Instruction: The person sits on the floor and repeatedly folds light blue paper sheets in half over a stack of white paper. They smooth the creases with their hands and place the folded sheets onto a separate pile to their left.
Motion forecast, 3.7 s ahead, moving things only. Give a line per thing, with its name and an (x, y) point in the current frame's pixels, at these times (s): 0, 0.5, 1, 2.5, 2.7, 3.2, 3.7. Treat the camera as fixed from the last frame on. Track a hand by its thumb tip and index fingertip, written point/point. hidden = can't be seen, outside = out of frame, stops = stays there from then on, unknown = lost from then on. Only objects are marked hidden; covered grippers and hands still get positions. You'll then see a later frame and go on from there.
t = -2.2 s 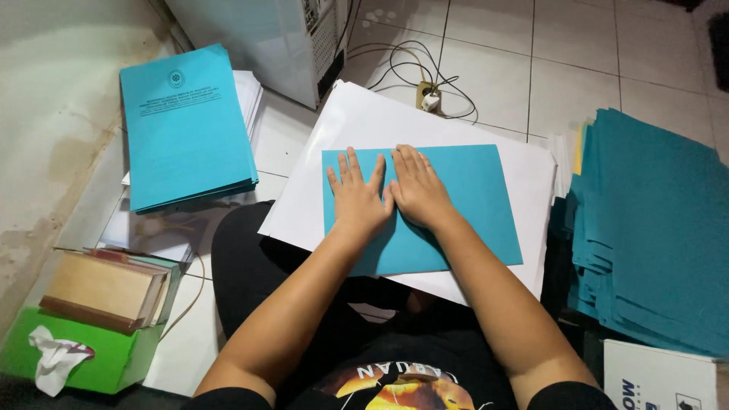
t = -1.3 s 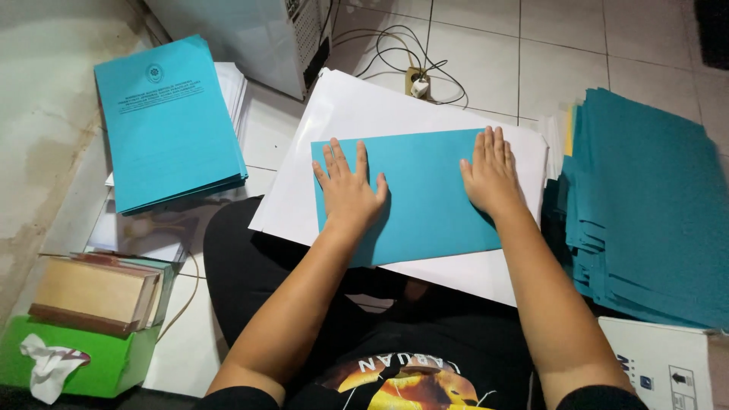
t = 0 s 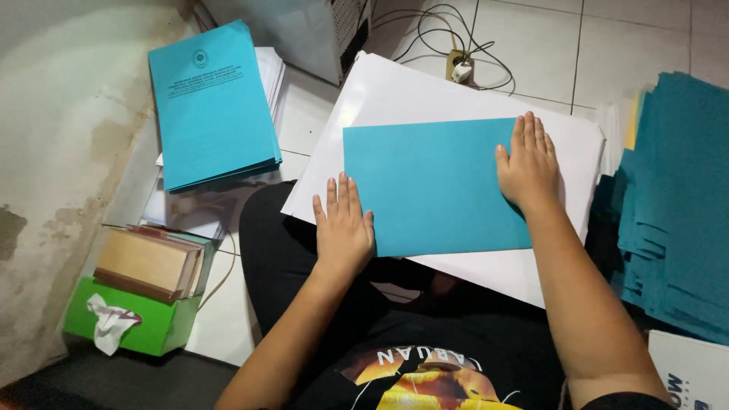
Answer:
left hand: (370, 212)/(351, 181) (380, 122)/(351, 101) (422, 126)/(407, 100) (397, 137)/(390, 110) (389, 157)/(378, 127) (376, 190)/(347, 164) (505, 163)/(507, 133)
right hand: (498, 148)/(519, 122) (501, 151)/(520, 123) (436, 158)/(437, 124) (405, 154)/(409, 123) (443, 143)/(463, 114) (503, 195)/(536, 171) (503, 196)/(537, 171)

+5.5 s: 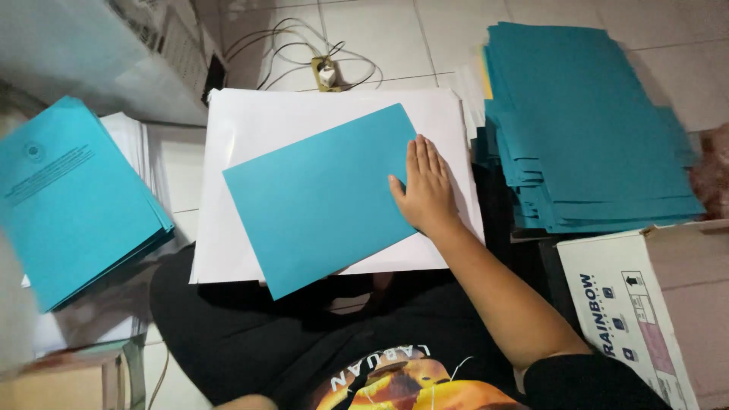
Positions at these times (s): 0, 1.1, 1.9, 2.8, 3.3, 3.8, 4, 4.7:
light blue paper folder: (328, 197) (392, 142) (209, 65) (69, 192) (76, 202) stops
right hand: (390, 181)/(411, 147) (446, 150)/(433, 139) (308, 192)/(299, 165) (303, 216)/(299, 206) (319, 203)/(309, 198) (528, 148)/(528, 142) (507, 153)/(521, 144) (514, 155)/(523, 146)

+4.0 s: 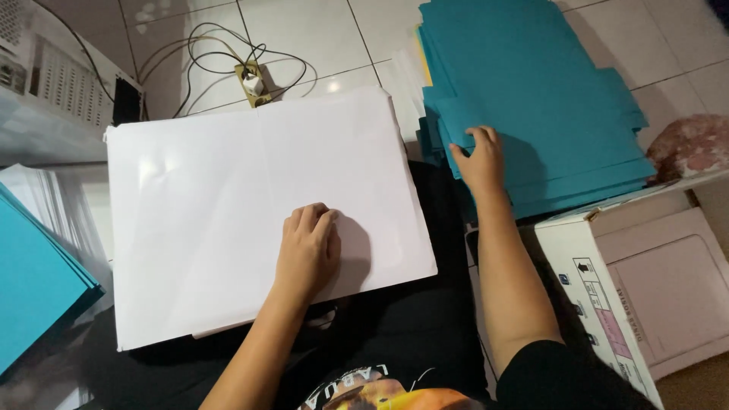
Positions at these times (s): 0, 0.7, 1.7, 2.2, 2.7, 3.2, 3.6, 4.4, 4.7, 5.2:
light blue paper folder: (526, 89) (526, 89) (541, 91) (325, 94) (209, 210) stops
left hand: (328, 230)/(335, 217) (327, 232)/(335, 220) (324, 234)/(331, 222) (320, 316)/(333, 313) (270, 266)/(265, 245) (250, 258)/(240, 221) stops
right hand: (456, 145)/(469, 134) (463, 147)/(471, 135) (491, 110)/(497, 107) (350, 242)/(332, 239) (307, 253)/(298, 243) (274, 253)/(266, 215) (269, 258)/(255, 220) (278, 249)/(274, 208) (279, 247)/(274, 207) (284, 237)/(286, 196)

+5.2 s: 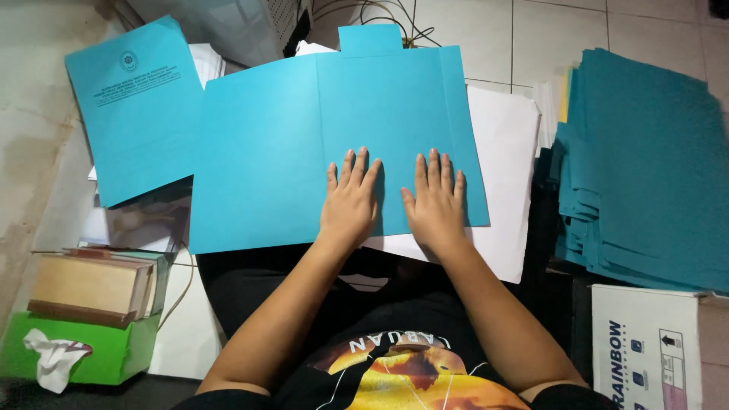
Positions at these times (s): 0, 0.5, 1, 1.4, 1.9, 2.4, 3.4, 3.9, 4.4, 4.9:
light blue paper folder: (323, 148) (325, 148) (322, 147) (312, 151) (310, 152) (309, 160) (311, 160) (310, 160) (430, 184) (390, 157)
left hand: (370, 196)/(378, 162) (404, 230)/(407, 194) (384, 236)/(415, 197) (387, 246)/(412, 217) (391, 256)/(424, 222) (407, 268)/(422, 240) (404, 262)/(420, 239) (394, 259)/(422, 234) (366, 294)/(403, 302) (297, 142)/(289, 124)
right hand: (401, 192)/(417, 159) (414, 186)/(422, 160) (495, 186)/(499, 164) (436, 218)/(436, 190) (417, 187)/(434, 152) (421, 209)/(434, 175) (423, 123)/(437, 95) (427, 167)/(437, 138) (550, 154)/(542, 132) (477, 159)/(493, 146)

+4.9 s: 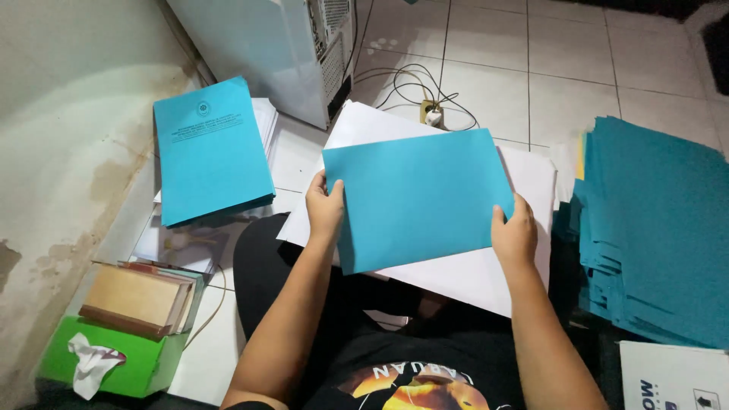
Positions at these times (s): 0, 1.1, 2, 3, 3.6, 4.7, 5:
left hand: (339, 180)/(333, 165) (374, 182)/(343, 161) (374, 182)/(352, 160) (372, 200)/(354, 174) (367, 176)/(333, 158) (399, 197)/(387, 168) (403, 188)/(377, 160)
right hand: (499, 207)/(515, 196) (441, 177)/(464, 154) (485, 206)/(495, 179) (459, 167)/(481, 146) (462, 167)/(483, 146) (405, 181)/(406, 152) (466, 178)/(484, 154)

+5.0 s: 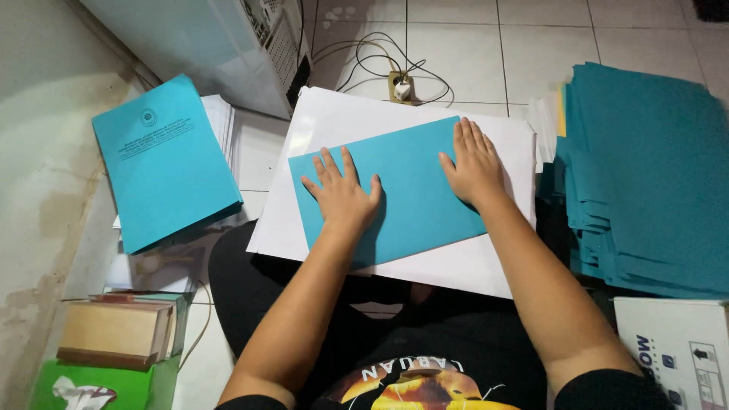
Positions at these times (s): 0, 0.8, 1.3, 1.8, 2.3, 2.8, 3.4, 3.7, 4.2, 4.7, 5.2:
light blue paper folder: (394, 191) (403, 198) (397, 198) (392, 209) (473, 168) (432, 130) (157, 117) (169, 158) (166, 156) (167, 161) (167, 161)
left hand: (374, 178)/(342, 151) (333, 158)/(312, 137) (334, 160)/(322, 144) (382, 284)/(374, 230) (339, 274)/(362, 249) (352, 267)/(356, 248) (217, 207)/(220, 208) (198, 205)/(194, 213) (193, 204)/(190, 218) (183, 214)/(188, 224) (442, 233)/(451, 222)
right hand: (439, 157)/(456, 128) (347, 177)/(339, 148) (446, 172)/(468, 145) (458, 218)/(474, 193) (553, 185)/(510, 166) (455, 195)/(457, 170) (387, 204)/(384, 202) (385, 208)/(384, 204) (382, 207)/(382, 203) (381, 207)/(380, 204) (546, 184)/(541, 178)

